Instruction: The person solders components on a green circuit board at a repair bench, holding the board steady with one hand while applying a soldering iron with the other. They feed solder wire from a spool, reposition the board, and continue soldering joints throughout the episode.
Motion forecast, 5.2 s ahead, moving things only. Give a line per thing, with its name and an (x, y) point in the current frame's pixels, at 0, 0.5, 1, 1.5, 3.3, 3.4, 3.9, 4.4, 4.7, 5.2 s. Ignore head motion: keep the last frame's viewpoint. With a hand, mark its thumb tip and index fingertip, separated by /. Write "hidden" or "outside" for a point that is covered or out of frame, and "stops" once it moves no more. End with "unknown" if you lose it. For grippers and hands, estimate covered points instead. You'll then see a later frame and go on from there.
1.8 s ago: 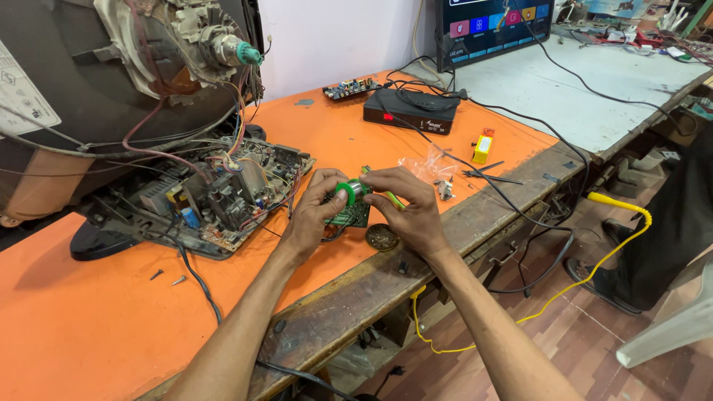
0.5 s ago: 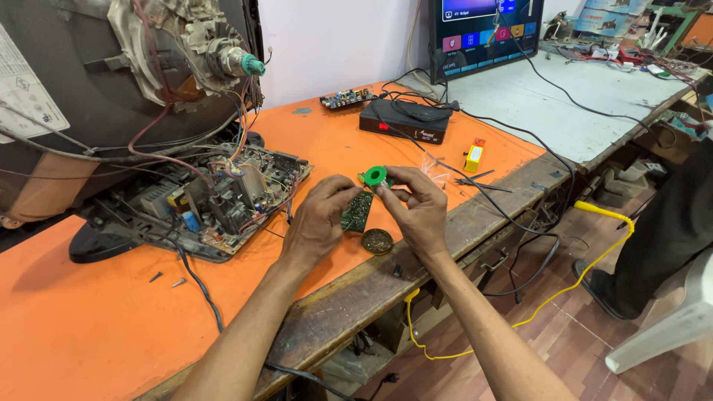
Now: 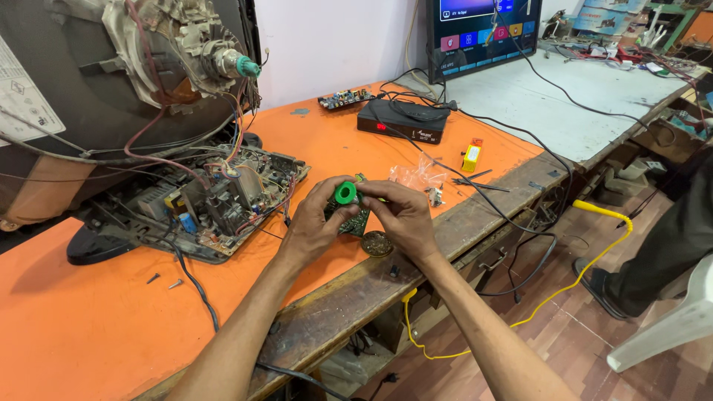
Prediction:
green solder wire spool: (345, 194) (339, 195) (340, 198) (338, 198) (330, 223) (338, 228) (348, 228) (354, 225) (341, 218) (340, 215)
yellow soldering iron: (584, 205) (584, 205) (584, 205) (584, 205) hidden hidden hidden hidden (477, 209) (431, 197)
left hand: (359, 209)/(352, 183) (345, 209)/(340, 192) (346, 211)/(342, 195) (347, 207)/(342, 197) (339, 229)/(339, 220) (343, 234)/(344, 224) (350, 236)/(348, 220) (352, 235)/(351, 214) (340, 228)/(341, 214) (338, 225)/(338, 214)
right hand: (366, 201)/(360, 185) (360, 206)/(358, 193) (365, 198)/(366, 196) (369, 196)/(372, 196) unknown

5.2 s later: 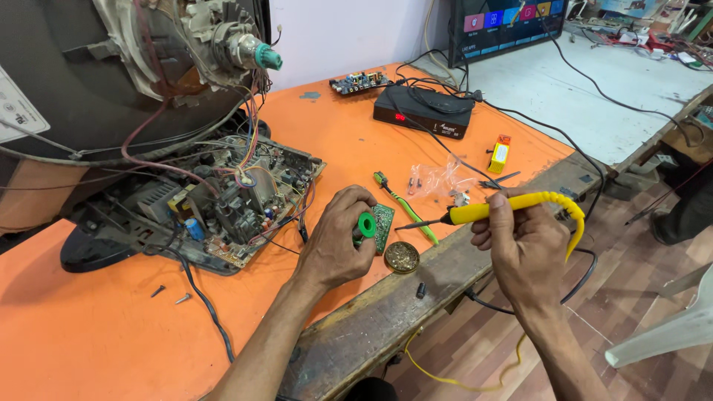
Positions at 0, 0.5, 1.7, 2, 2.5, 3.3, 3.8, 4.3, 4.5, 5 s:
yellow soldering iron: (470, 213) (490, 219) (524, 251) (510, 263) (497, 265) (489, 267) (482, 276) (475, 283) (463, 288) (456, 290)
right hand: (496, 198)/(488, 204) (523, 203)/(516, 205) (569, 245)/(554, 245) (552, 260)/(541, 260) (534, 265)/(523, 264) (525, 272)/(518, 268) (516, 284)/(513, 278) (502, 296)/(506, 287) (490, 306)/(501, 295) (473, 309)/(492, 298)

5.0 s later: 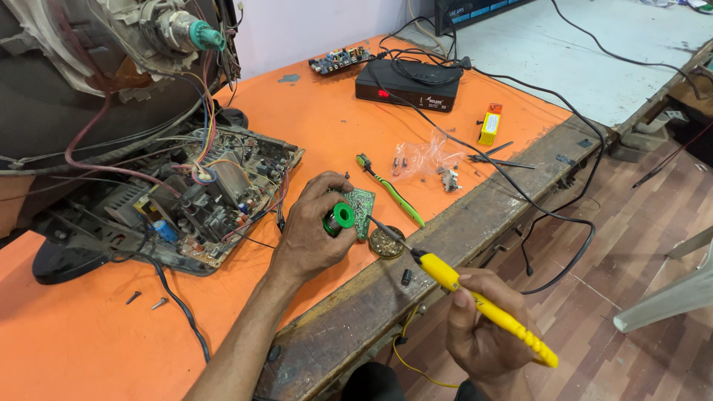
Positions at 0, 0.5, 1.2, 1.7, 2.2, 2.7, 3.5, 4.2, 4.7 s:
yellow soldering iron: (441, 272) (436, 273) (443, 272) (437, 273) (441, 272) (437, 272) (436, 271) (452, 261) (458, 256)
right hand: (461, 290)/(481, 278) (450, 290)/(472, 280) (461, 292)/(483, 281) (455, 292)/(477, 282) (459, 290)/(481, 281) (454, 290)/(477, 281) (451, 288)/(475, 277) (478, 277)/(490, 266) (486, 268)/(492, 260)

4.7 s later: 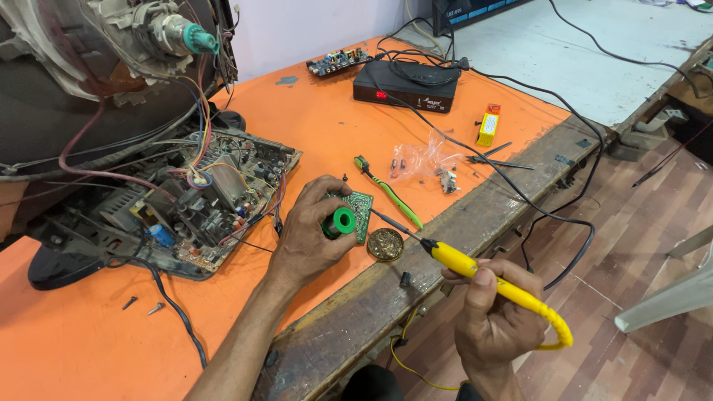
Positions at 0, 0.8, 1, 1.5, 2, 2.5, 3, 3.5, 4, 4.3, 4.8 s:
small green circuit board: (358, 213) (359, 217) (360, 217) (358, 216) (360, 217) (360, 220) (361, 221) (360, 223) (358, 227) (353, 233) (353, 235)
yellow soldering iron: (456, 260) (466, 249) (468, 250) (473, 247) (470, 250) (462, 263) (459, 267) (457, 268) (457, 268) (457, 273) (458, 274)
left hand: (353, 234)/(346, 219) (352, 224)/(346, 210) (353, 225)/(348, 210) (352, 224)/(348, 210) (356, 224)/(352, 209) (358, 225)/(353, 208) (356, 224)/(352, 210) (358, 225)/(352, 210) (363, 213)/(350, 206) stops
right hand: (484, 272)/(491, 263) (500, 255)/(498, 250) (502, 255)/(498, 250) (510, 246)/(500, 245) (508, 253)/(500, 251) (495, 270)/(495, 265) (489, 278)/(491, 271) (487, 279)/(490, 273) (487, 280)/(490, 275) (487, 284)/(490, 278) (489, 286)/(491, 280)

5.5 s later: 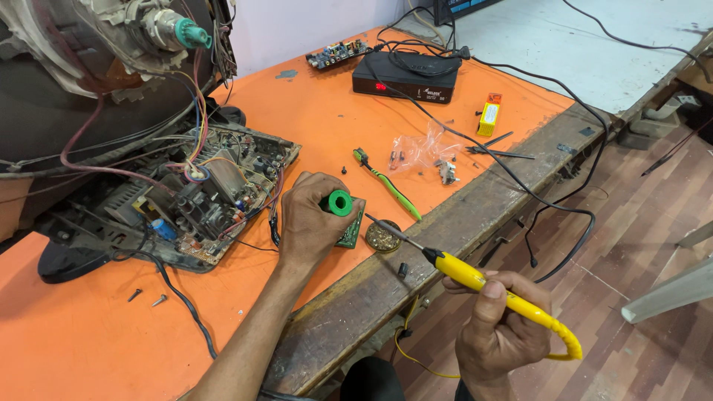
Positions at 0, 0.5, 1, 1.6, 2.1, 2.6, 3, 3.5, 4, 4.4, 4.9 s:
yellow soldering iron: (461, 271) (458, 270) (458, 267) (451, 268) (451, 269) (463, 276) (465, 278) (466, 282) (465, 286) (460, 276) (463, 265)
right hand: (496, 283)/(497, 277) (493, 283)/(494, 277) (490, 278)/(494, 272) (481, 279)/(489, 272) (480, 282)/(489, 275) (494, 292)/(504, 285) (497, 294)/(502, 289) (502, 298)/(503, 294) (502, 301)/(499, 296) (497, 287)/(497, 281) (500, 271)/(499, 266)

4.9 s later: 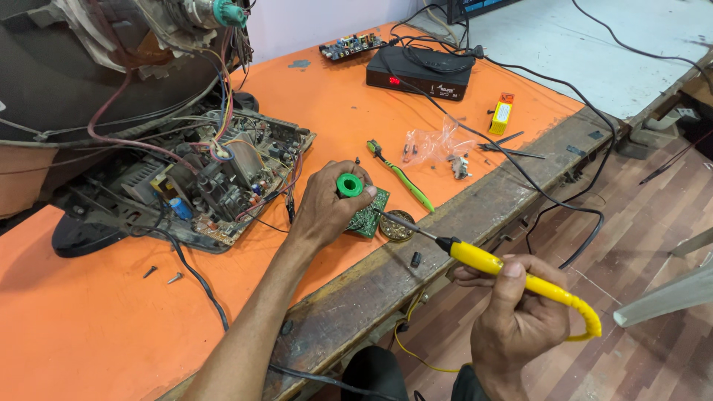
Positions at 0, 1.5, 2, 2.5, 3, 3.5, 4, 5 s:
green solder wire spool: (349, 185) (349, 185) (349, 186) (338, 175) (396, 249) (418, 265) (403, 256) (354, 213)
small green circuit board: (368, 215) (368, 214) (368, 215) (370, 194) (370, 194) (370, 194) (370, 194) (376, 190)
yellow soldering iron: (477, 257) (445, 272) (482, 255) (510, 254) (497, 232) (502, 251) (529, 249) (527, 248)
left hand: (372, 194)/(362, 190) (373, 194)/(362, 192) (373, 194)/(360, 191) (367, 178)/(352, 174) (432, 252)/(408, 245) (455, 284)/(428, 263) (426, 268)/(431, 257) (366, 209)/(363, 199)
right hand: (514, 264)/(512, 259) (460, 286)/(485, 282) (521, 260)/(518, 256) (527, 272)/(542, 271) (458, 275)/(492, 258) (450, 281)/(495, 275) (477, 273)/(517, 274) (532, 277)/(543, 244)

